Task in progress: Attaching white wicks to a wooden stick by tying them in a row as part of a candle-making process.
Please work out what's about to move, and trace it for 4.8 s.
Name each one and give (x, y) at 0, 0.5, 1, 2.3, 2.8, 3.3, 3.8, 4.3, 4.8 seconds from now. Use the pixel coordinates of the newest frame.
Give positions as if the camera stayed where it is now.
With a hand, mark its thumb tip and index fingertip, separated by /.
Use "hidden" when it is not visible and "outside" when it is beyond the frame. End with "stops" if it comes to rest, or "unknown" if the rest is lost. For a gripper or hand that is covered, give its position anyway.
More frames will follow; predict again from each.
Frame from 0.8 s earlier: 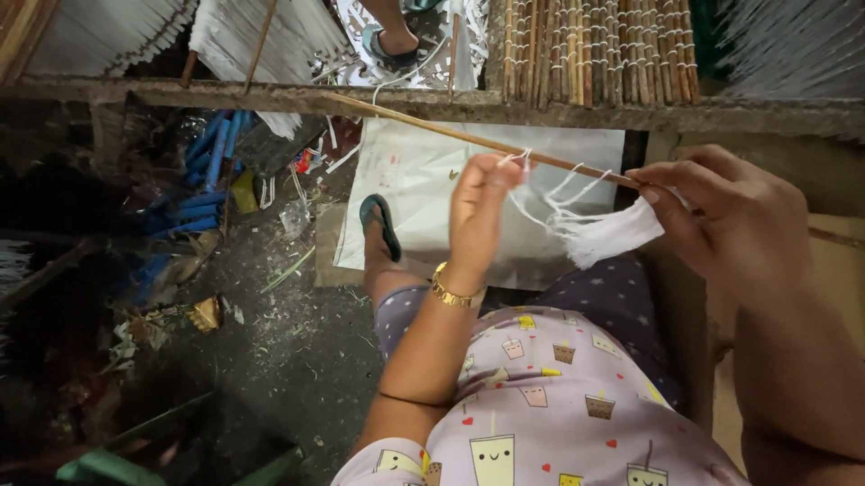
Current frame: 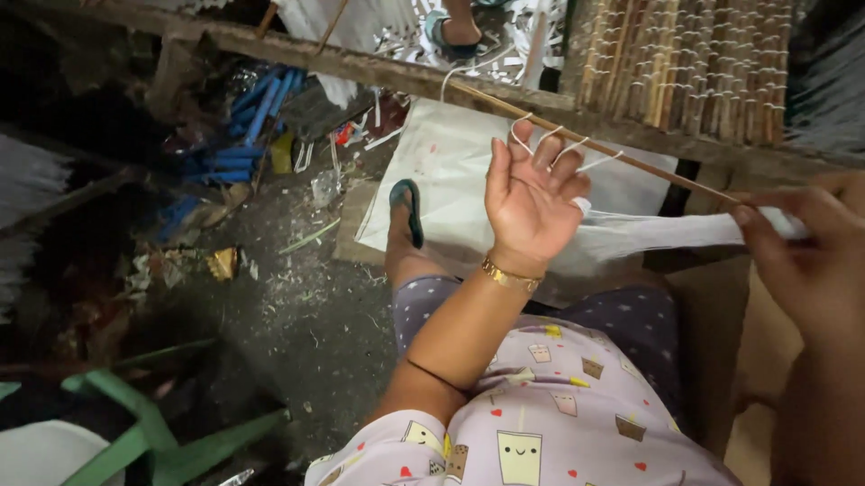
long wooden stick: (649, 169) (663, 153) (675, 141) (639, 171) (627, 183) (631, 178) (635, 179) (653, 179) (640, 161)
bundle of white wicks: (683, 231) (721, 241) (752, 248) (696, 257) (688, 253) (695, 249) (695, 247) (711, 260) (698, 254)
left hand: (499, 141)/(522, 132) (511, 174)/(528, 203) (662, 172)/(676, 137) (649, 214)/(651, 204) (653, 218)/(656, 175) (669, 224)/(680, 225) (660, 220)/(669, 217) (609, 182)/(618, 187) (576, 160)/(592, 163)

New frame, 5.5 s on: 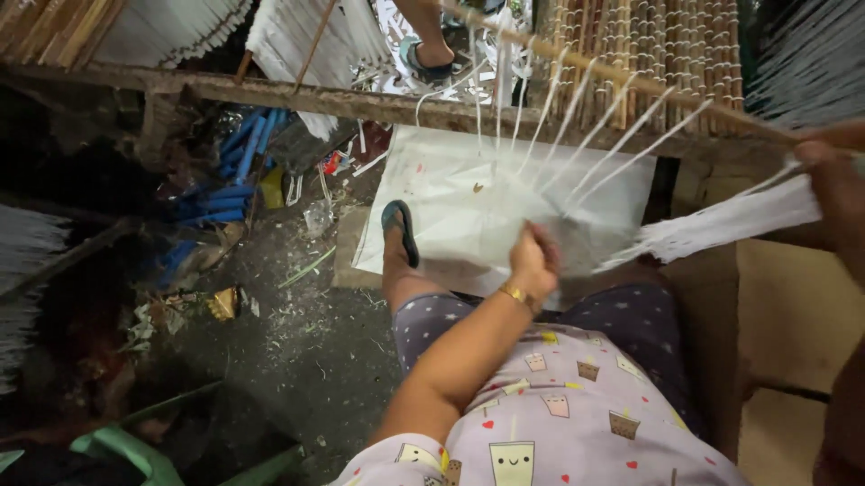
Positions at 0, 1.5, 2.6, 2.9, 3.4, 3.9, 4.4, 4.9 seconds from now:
long wooden stick: hidden (549, 154) (556, 154) (568, 145) (566, 143) (546, 131) (570, 134) (610, 111)
bundle of white wicks: hidden (680, 237) (676, 235) (685, 239) (678, 239) (691, 234) (677, 229) (730, 208)
left hand: (536, 212)/(548, 226) (660, 216)/(667, 199) (644, 205)/(661, 203) (619, 198)/(633, 185) (607, 192)/(588, 192) (605, 178)/(610, 203) (551, 157)/(564, 156) (572, 229)/(573, 235)

